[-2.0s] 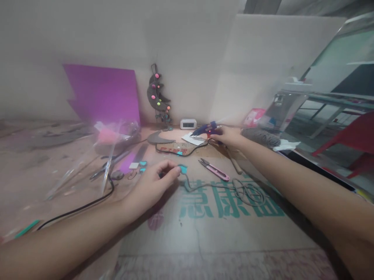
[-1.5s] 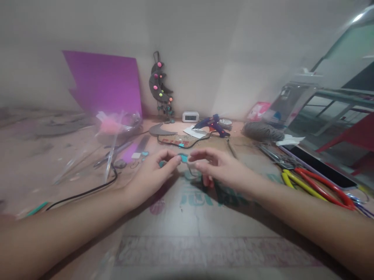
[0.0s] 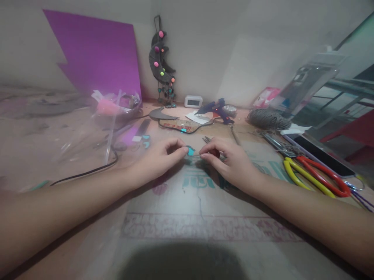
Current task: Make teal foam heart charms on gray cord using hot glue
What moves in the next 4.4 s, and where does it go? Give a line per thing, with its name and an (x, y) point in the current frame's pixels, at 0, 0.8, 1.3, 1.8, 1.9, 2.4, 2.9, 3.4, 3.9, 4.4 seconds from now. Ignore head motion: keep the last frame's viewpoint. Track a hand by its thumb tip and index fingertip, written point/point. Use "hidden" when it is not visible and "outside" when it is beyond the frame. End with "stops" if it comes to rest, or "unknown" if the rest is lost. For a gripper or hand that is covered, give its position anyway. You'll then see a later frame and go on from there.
teal foam heart: (191, 152) (194, 159) (194, 161) (197, 151) (196, 151) (196, 152) (195, 151) (194, 158) (196, 150) (199, 146)
length of gray cord: (199, 157) (200, 161) (199, 161) (204, 161) (203, 160) (206, 165) (206, 166) (206, 168) (209, 166) (211, 164)
left hand: (189, 149)/(184, 157) (192, 157)/(188, 163) (194, 158)/(189, 164) (195, 157)/(192, 161) (195, 161)/(192, 162) (191, 162)/(194, 157) (189, 160)/(192, 160) (192, 165)/(198, 142) (191, 162)/(196, 142) (188, 152)/(188, 144)
right hand: (203, 154)/(202, 157) (200, 154)/(200, 159) (199, 157)/(197, 161) (200, 150)/(200, 155) (200, 148)/(200, 154) (197, 149)/(201, 158) (195, 150)/(199, 159) (196, 151)/(198, 159) (198, 149)/(200, 157) (201, 144)/(203, 153)

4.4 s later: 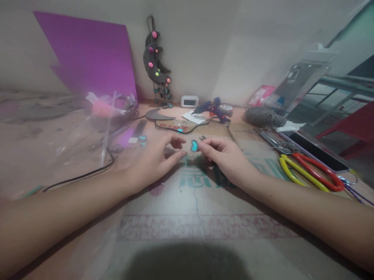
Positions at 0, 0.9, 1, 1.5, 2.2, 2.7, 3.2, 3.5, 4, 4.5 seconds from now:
teal foam heart: (195, 145) (189, 155) (189, 155) (186, 152) (186, 152) (187, 152) (188, 156) (189, 155) (193, 149) (192, 150)
length of gray cord: (207, 163) (200, 164) (202, 164) (198, 155) (198, 155) (198, 164) (199, 167) (200, 166) (210, 168) (210, 170)
left hand: (184, 152)/(184, 144) (187, 154)/(181, 165) (187, 154)/(181, 165) (185, 151)/(175, 163) (185, 150)/(176, 162) (185, 151)/(179, 161) (185, 154)/(181, 164) (187, 154)/(183, 164) (154, 125)/(160, 127) (137, 130)/(143, 132)
right hand: (196, 144)/(199, 153) (192, 149)/(195, 159) (197, 144)/(193, 152) (201, 144)/(207, 148) (201, 145)/(202, 155) (192, 156)/(191, 157) (193, 156)/(191, 161) (194, 154)/(194, 159) (194, 148)/(199, 155) (194, 149)/(197, 156)

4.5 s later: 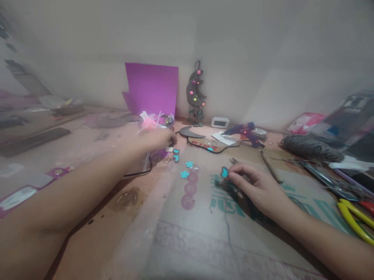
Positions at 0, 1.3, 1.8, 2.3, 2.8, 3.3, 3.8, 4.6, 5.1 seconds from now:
teal foam heart: (224, 172) (219, 176) (218, 176) (216, 177) (214, 176) (210, 173) stops
length of gray cord: (244, 198) (239, 200) (238, 202) (235, 201) hidden hidden hidden hidden hidden
teal heart charm with gray edging: (176, 159) hidden (193, 154) stops
left hand: (173, 144)/(176, 146) (171, 158)/(174, 155) (190, 153)/(187, 155) (193, 142)/(193, 143) (223, 177)/(218, 183) (219, 174)/(212, 183) (219, 176)/(212, 185) (221, 177)/(218, 181) (221, 177)/(215, 183)
right hand: (228, 172)/(229, 179) (227, 176)/(227, 183) stops

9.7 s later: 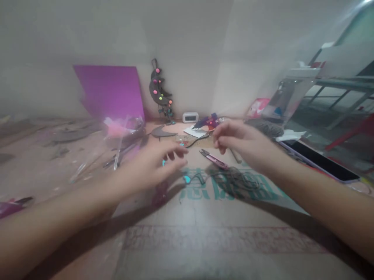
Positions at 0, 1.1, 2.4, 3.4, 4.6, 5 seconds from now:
teal foam heart: (187, 179) (187, 179) (190, 172) (186, 167) (184, 165) (186, 167)
length of gray cord: (237, 180) hidden (197, 185) (194, 184) stops
pink thread snips: (213, 159) (213, 159) (213, 159) (209, 156) (206, 162) (202, 167)
left hand: (186, 172)/(187, 159) (192, 183)/(190, 175) (190, 174)/(189, 173) (186, 167)/(183, 174) (183, 164)/(183, 170) (186, 167)/(185, 173)
right hand: (217, 141)/(215, 139) (193, 185)/(189, 174) (194, 173)/(197, 178) (211, 160)/(209, 155) (208, 167)/(199, 156) (206, 172)/(197, 160)

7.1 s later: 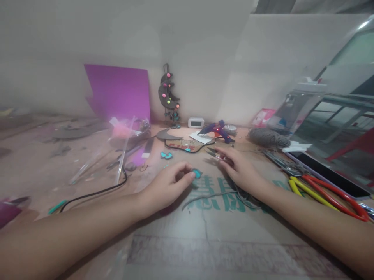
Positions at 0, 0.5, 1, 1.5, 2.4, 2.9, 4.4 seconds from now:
teal foam heart: (197, 173) (200, 178) (203, 181) (203, 181) (201, 185) (203, 182) (200, 175)
pink thread snips: (219, 156) (213, 162) stops
left hand: (195, 174)/(192, 180) (197, 178)/(196, 184) (199, 184)/(197, 189) (199, 184)/(202, 179) (199, 182)/(198, 187) (198, 182)/(198, 184) (198, 177)/(194, 182)
right hand: (220, 160)/(214, 150) (209, 179)/(204, 175) (207, 181)/(207, 186) (208, 180)/(208, 185) (205, 186)/(205, 190) (208, 181)/(208, 187) (208, 179)/(205, 180)

